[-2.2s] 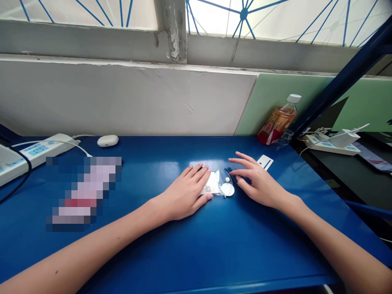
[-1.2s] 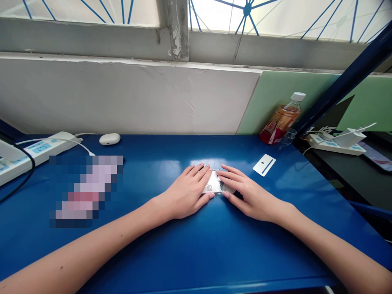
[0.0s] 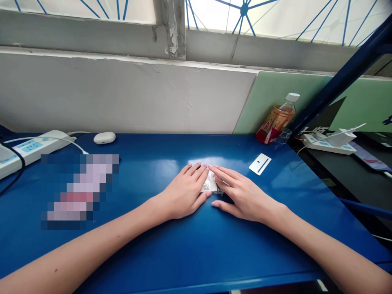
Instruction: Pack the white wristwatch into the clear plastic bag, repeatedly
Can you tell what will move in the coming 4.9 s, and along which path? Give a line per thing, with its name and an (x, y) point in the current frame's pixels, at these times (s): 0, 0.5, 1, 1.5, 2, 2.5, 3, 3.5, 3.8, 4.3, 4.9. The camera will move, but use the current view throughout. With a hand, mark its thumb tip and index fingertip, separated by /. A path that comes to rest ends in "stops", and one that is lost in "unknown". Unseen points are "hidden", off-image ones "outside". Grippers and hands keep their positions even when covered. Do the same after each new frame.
clear plastic bag with white label and round tag: (209, 181) (209, 183) (210, 178) (210, 179) (212, 177) (214, 177) (226, 173) (227, 187) (224, 191) (220, 190) (214, 184)
white wristwatch: hidden hidden hidden hidden hidden hidden (229, 169) (227, 177) (223, 182) (218, 181) (213, 175)
left hand: (211, 193)/(212, 172) (211, 195)/(212, 170) (209, 191)/(203, 165) (209, 195)/(199, 166) (209, 189)/(209, 167) (205, 185)/(213, 169) (201, 178)/(204, 159) (203, 182)/(204, 158) (216, 218)/(222, 172) (211, 205)/(213, 170) (208, 200)/(208, 166)
right hand: (214, 205)/(209, 184) (219, 190)/(212, 169) (227, 189)/(219, 172) (227, 197)/(220, 166) (230, 185)/(220, 167) (233, 173)/(224, 170) (244, 164)/(240, 164) (235, 163)/(232, 167) (229, 166)/(226, 170) (225, 180)/(218, 167) (223, 202)/(217, 165)

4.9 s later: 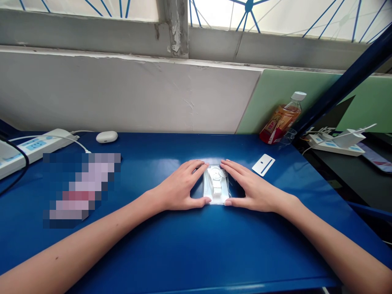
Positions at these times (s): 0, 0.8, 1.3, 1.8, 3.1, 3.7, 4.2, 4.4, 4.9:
left hand: (210, 201)/(211, 167) (210, 202)/(211, 167) (212, 207)/(209, 166) (211, 190)/(204, 161) (211, 211)/(207, 165) (212, 213)/(210, 166) (212, 206)/(210, 164) (207, 196)/(212, 163) (210, 193)/(207, 166)
right hand: (225, 204)/(220, 166) (227, 206)/(222, 163) (228, 206)/(221, 165) (229, 206)/(223, 163) (230, 206)/(225, 163) (231, 207)/(223, 164) (229, 191)/(223, 165) (230, 184)/(226, 167) (230, 184)/(225, 168)

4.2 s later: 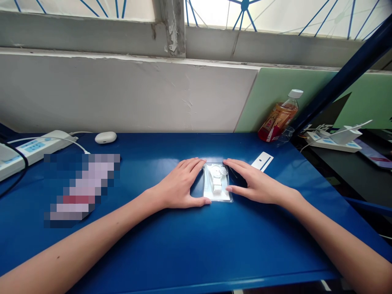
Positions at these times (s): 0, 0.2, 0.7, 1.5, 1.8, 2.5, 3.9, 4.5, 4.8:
left hand: (211, 203)/(209, 162) (206, 194)/(211, 162) (209, 191)/(206, 165) (204, 194)/(204, 165) (204, 193)/(204, 165) (203, 193)/(204, 167) (203, 186)/(207, 171) (200, 185)/(203, 156) (203, 196)/(207, 170)
right hand: (228, 189)/(222, 163) (229, 182)/(224, 165) (229, 181)/(224, 166) (231, 187)/(225, 164) (231, 187)/(224, 165) (235, 192)/(226, 162) (232, 191)/(222, 166) (232, 172)/(227, 164) (229, 173)/(223, 167)

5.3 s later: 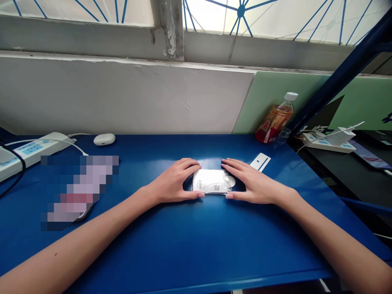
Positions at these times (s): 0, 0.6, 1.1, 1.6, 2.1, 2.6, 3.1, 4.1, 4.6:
left hand: (203, 197)/(204, 170) (203, 197)/(202, 169) (209, 190)/(208, 165) (210, 193)/(212, 170) (210, 193)/(212, 170) (211, 192)/(212, 170) (211, 191)/(212, 170) (202, 188)/(208, 172) (211, 192)/(208, 169)
right hand: (227, 199)/(221, 165) (228, 201)/(222, 165) (226, 201)/(220, 167) (219, 193)/(217, 165) (225, 183)/(215, 171) (229, 182)/(214, 172) (228, 181)/(214, 172) (226, 186)/(221, 176) (223, 185)/(218, 178)

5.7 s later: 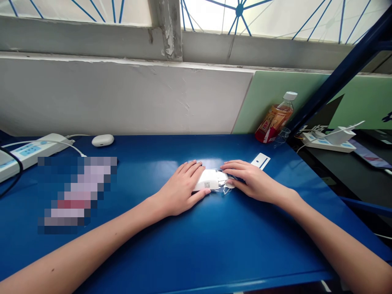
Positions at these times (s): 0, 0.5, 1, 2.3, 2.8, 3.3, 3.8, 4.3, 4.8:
clear plastic bag with white label and round tag: (208, 180) (209, 181) (208, 180) (208, 180) (208, 181) (209, 184) (198, 168) stops
white wristwatch: (222, 179) (225, 180) (232, 179) (247, 164) (250, 165) (253, 162) (252, 164) (238, 173) (228, 158)
left hand: (210, 191)/(207, 170) (210, 192)/(208, 170) (210, 191)/(208, 171) (209, 192)/(207, 171) (209, 192)/(207, 171) (210, 197)/(207, 169) (234, 210)/(243, 192) (238, 196)/(242, 206) (228, 181)/(235, 192)
right hand: (229, 180)/(220, 176) (226, 188)/(218, 174) (231, 187)/(229, 179) (234, 169)/(240, 163) (250, 147)/(247, 161) (249, 148)/(241, 148) (256, 145)/(237, 148) (246, 154)/(218, 154) (230, 155)/(216, 152)

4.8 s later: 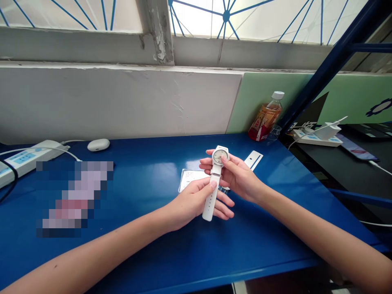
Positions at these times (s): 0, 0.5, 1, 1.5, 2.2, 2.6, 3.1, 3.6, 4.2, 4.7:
white wristwatch: (220, 157) (202, 147) (205, 146) (207, 144) (208, 143) (207, 144) (206, 147) (207, 146) stops
left hand: (221, 179)/(228, 189) (207, 168)/(218, 174) (208, 169)/(219, 175) (209, 169)/(221, 175) (212, 170)/(224, 183) (210, 170)/(220, 181) (213, 171)/(222, 183) (212, 172)/(221, 183) (211, 171)/(222, 180) (211, 170)/(222, 179)
right hand: (222, 154)/(209, 152) (206, 139)/(191, 141) (208, 138)/(191, 142) (211, 135)/(191, 140) (208, 137)/(192, 139) (207, 139)/(191, 140) (207, 140)/(191, 143) (211, 134)/(191, 143) (212, 139)/(191, 141) (212, 137)/(194, 139)

